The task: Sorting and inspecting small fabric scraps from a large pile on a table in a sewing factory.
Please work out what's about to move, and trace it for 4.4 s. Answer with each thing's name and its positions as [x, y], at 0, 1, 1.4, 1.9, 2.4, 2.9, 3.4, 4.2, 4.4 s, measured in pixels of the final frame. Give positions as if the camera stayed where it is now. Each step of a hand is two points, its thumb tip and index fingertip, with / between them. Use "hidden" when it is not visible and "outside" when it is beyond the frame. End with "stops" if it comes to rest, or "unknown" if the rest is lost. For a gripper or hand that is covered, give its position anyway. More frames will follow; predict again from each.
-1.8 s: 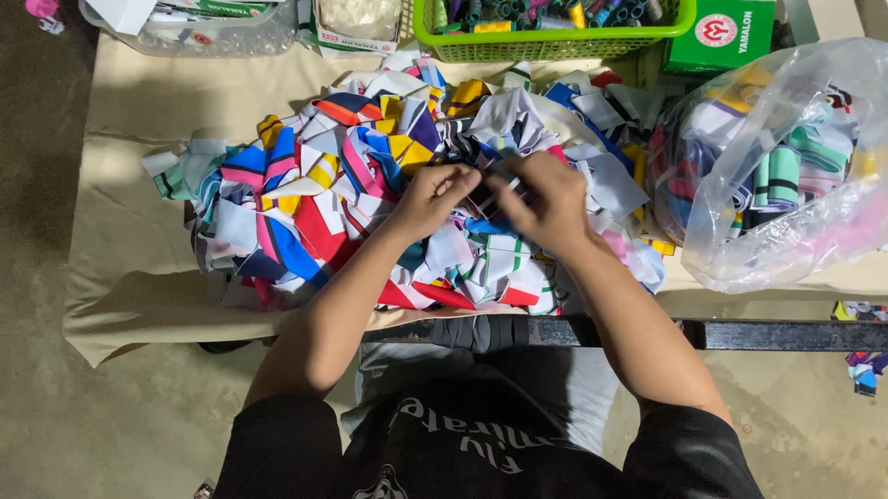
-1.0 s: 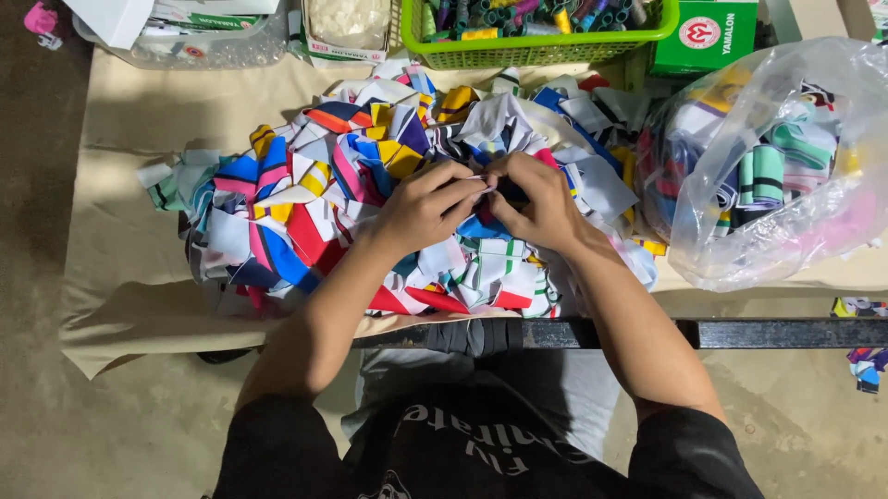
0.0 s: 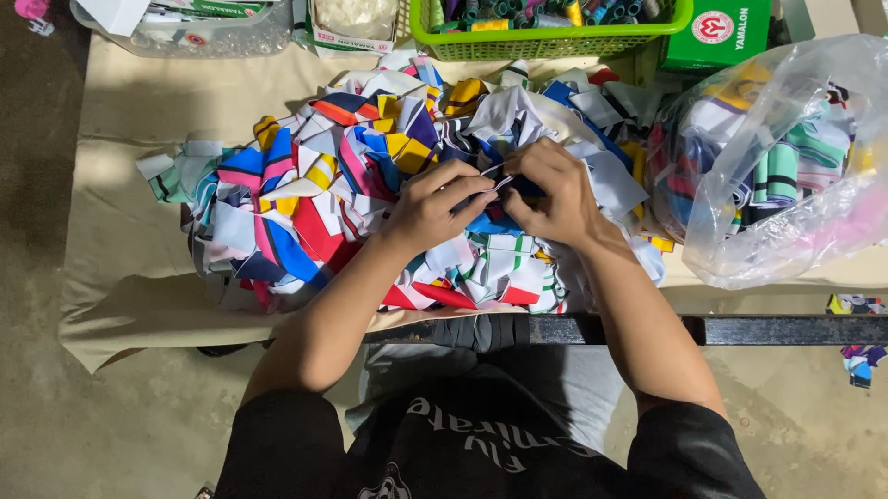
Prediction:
black fabric bundle with white stripes: [499, 187] [499, 182] [503, 180] [491, 190] [482, 173] [483, 171] [485, 177] [486, 182] [486, 185]
left hand: [493, 190]/[497, 187] [494, 192]/[503, 159] [492, 187]/[502, 171] [498, 195]/[501, 167] [472, 166]/[479, 162] [478, 170]/[484, 164] [475, 173]/[476, 165] [467, 176]/[471, 174] [470, 183]/[470, 177]
right hand: [508, 183]/[504, 177] [504, 190]/[498, 155] [510, 186]/[503, 172] [504, 178]/[497, 167] [498, 171]/[491, 177] [502, 168]/[497, 176] [493, 175]/[486, 163] [503, 173]/[480, 176] [501, 175]/[476, 178]

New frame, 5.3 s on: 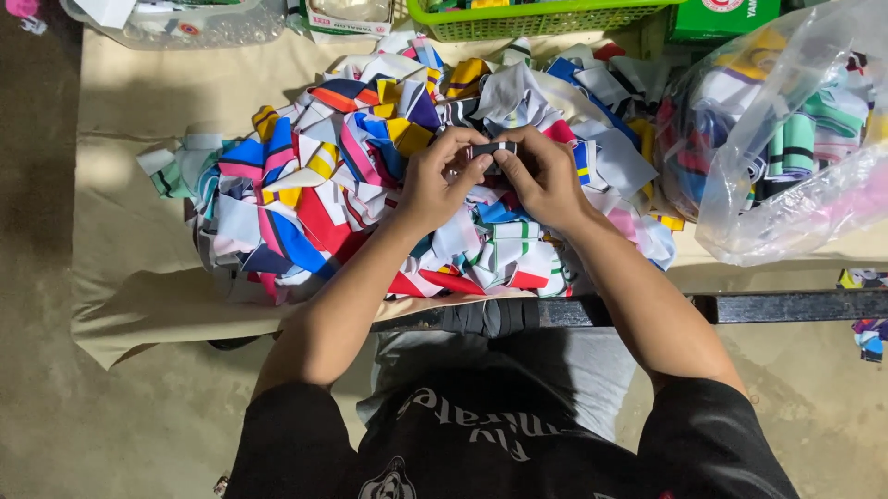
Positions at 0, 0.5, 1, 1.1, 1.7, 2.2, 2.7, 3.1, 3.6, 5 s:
black fabric bundle with white stripes: [490, 152] [496, 160] [546, 202] [554, 206] [810, 159] stops
clear plastic bag of folded fabric: [777, 134] [777, 134] [777, 134] [777, 134] [777, 134] [777, 134] [788, 117] [758, 127] [783, 129] [794, 126]
blue fabric strip with yellow stripes: [581, 162] [572, 166] [561, 171] [561, 171] [559, 177] [556, 176] [584, 179] stops
left hand: [488, 160]/[488, 147] [486, 164]/[483, 153] [520, 214]/[530, 178] [516, 213]/[526, 181] [508, 206]/[520, 186] [511, 205]/[520, 182] [701, 199]/[693, 160] [660, 128]/[641, 95] [660, 162]/[663, 140] [565, 138]/[578, 113]
right hand: [499, 149]/[492, 144] [499, 162]/[496, 150] [558, 208]/[558, 191] [567, 214]/[570, 198] [845, 230]/[848, 229] [685, 278]/[700, 284] [781, 179]/[826, 149] outside [883, 233]/[867, 221] [809, 94]/[714, 70]

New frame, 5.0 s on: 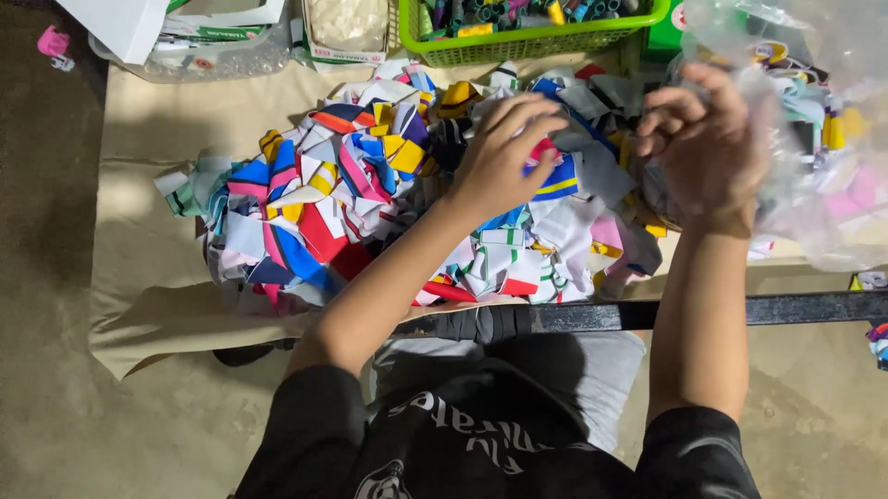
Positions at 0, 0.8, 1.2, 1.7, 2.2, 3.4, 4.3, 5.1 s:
blue fabric strip with pale back: hidden hidden hidden [494, 165] [466, 162] [473, 161] stops
left hand: [552, 147]/[563, 122] [561, 201]/[548, 180] [540, 195]/[533, 189] [495, 167]/[490, 165] [471, 158]/[448, 169] [483, 151]/[452, 166] [482, 154]/[456, 168] [478, 157]/[455, 175]
right hand: [775, 96]/[685, 77] [571, 159]/[572, 129] [497, 145]/[492, 108] [551, 177]/[534, 131] [464, 166]/[467, 149] [476, 166]/[474, 150] [483, 161]/[479, 151] [488, 160]/[482, 151]

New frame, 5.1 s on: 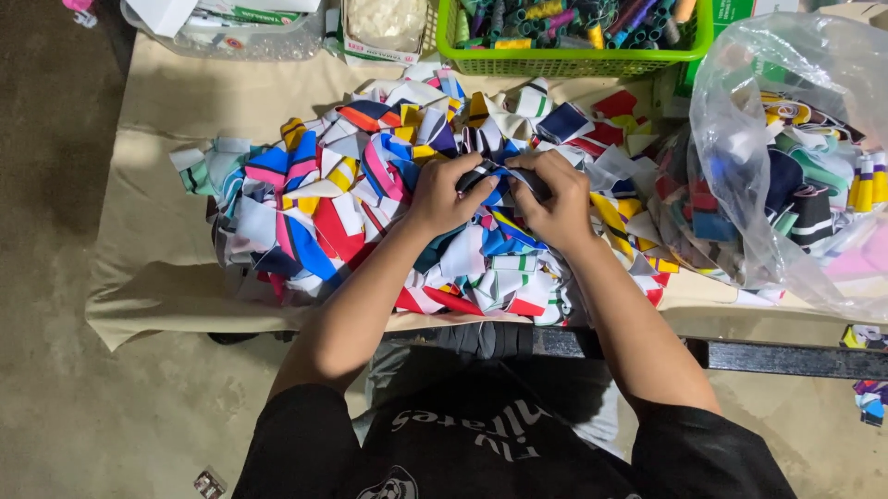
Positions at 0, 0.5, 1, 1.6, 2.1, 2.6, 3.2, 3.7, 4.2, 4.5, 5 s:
blue fabric strip with pale back: [498, 177] [500, 175] [503, 173] [505, 171] [504, 172] [505, 173] [503, 173] [506, 175] [500, 162] [503, 159] [504, 153]
black fabric strip with white stripes: hidden hidden hidden hidden hidden hidden hidden hidden [524, 191] [516, 216] [509, 235]
left hand: [503, 173]/[477, 187] [500, 159]/[474, 185] [504, 156]/[474, 182] [506, 156]/[472, 182] [506, 154]/[472, 181] [505, 155]/[473, 182] [502, 158]/[473, 186] [500, 197]/[489, 212] [505, 232]/[500, 211] [500, 179]/[511, 173] [489, 162]/[495, 191]
right hand: [512, 176]/[508, 167] [517, 173]/[511, 166] [517, 174]/[513, 160] [517, 171]/[514, 159] [521, 169]/[517, 160] [522, 170]/[518, 158] [523, 178]/[521, 155] [541, 206]/[529, 176] [528, 276]/[530, 255] [581, 223]/[571, 228] [537, 176]/[529, 172]

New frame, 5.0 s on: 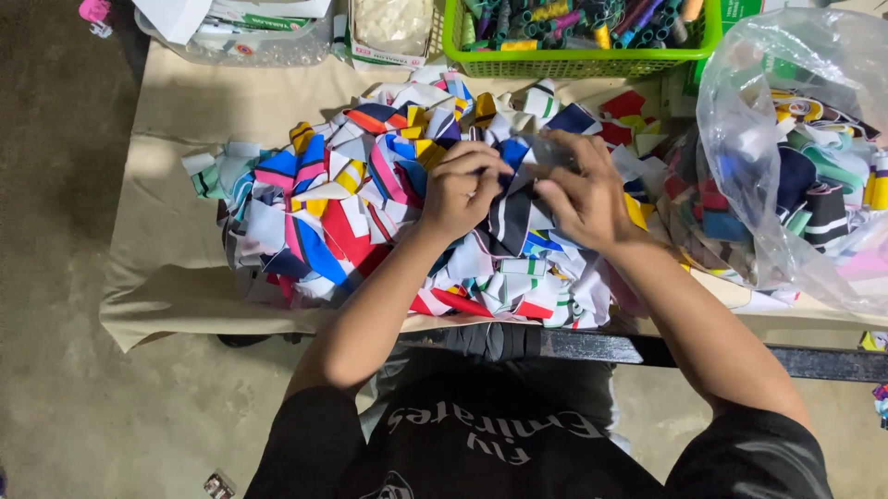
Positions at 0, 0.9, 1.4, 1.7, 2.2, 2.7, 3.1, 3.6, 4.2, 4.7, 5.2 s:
blue fabric strip with pale back: [511, 155] [545, 180] [539, 185] [579, 166] [518, 207] [507, 196] [528, 202] [521, 225] [530, 202] [508, 235] [506, 236]
left hand: [495, 165]/[501, 194] [502, 166]/[509, 166] [524, 187]/[529, 159] [518, 174]/[522, 176] [482, 166]/[504, 157] [463, 165]/[487, 148] [508, 203]/[537, 189] [549, 220]/[545, 165] [498, 220]/[559, 159] [567, 481]/[603, 419] [549, 452]/[554, 372]
right hand: [544, 178]/[536, 174] [578, 193]/[570, 146] [547, 188]/[536, 170] [614, 176]/[611, 145] [547, 228]/[526, 208] [556, 205]/[545, 177] [571, 163]/[565, 156] [553, 188]/[549, 176] [549, 178]/[554, 174] [541, 177]/[535, 165] [543, 181]/[539, 169]

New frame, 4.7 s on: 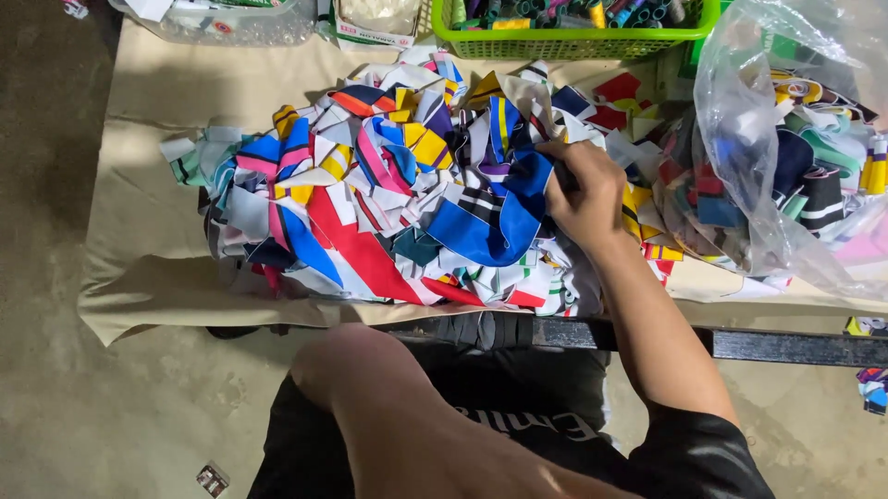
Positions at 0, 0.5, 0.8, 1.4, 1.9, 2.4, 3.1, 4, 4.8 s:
blue fabric strip with pale back: [502, 222] [501, 223] [503, 222] [425, 130] [512, 165] [424, 156] [500, 173] [496, 139] [530, 191]
left hand: [564, 471]/[601, 408] [545, 441]/[551, 361] [486, 354]/[471, 268] [353, 89]/[341, 94] [529, 173]/[533, 146] [357, 123]/[368, 105] [495, 169]/[527, 157] [473, 131]/[470, 98] [494, 227]/[520, 198]
right hand: [537, 162]/[531, 149] [538, 166]/[534, 154] [545, 163]/[541, 148] [520, 177]/[528, 152] [548, 167]/[535, 151] [551, 162]/[535, 148] [505, 185]/[499, 158] [588, 145]/[590, 142] [548, 162]/[562, 165]

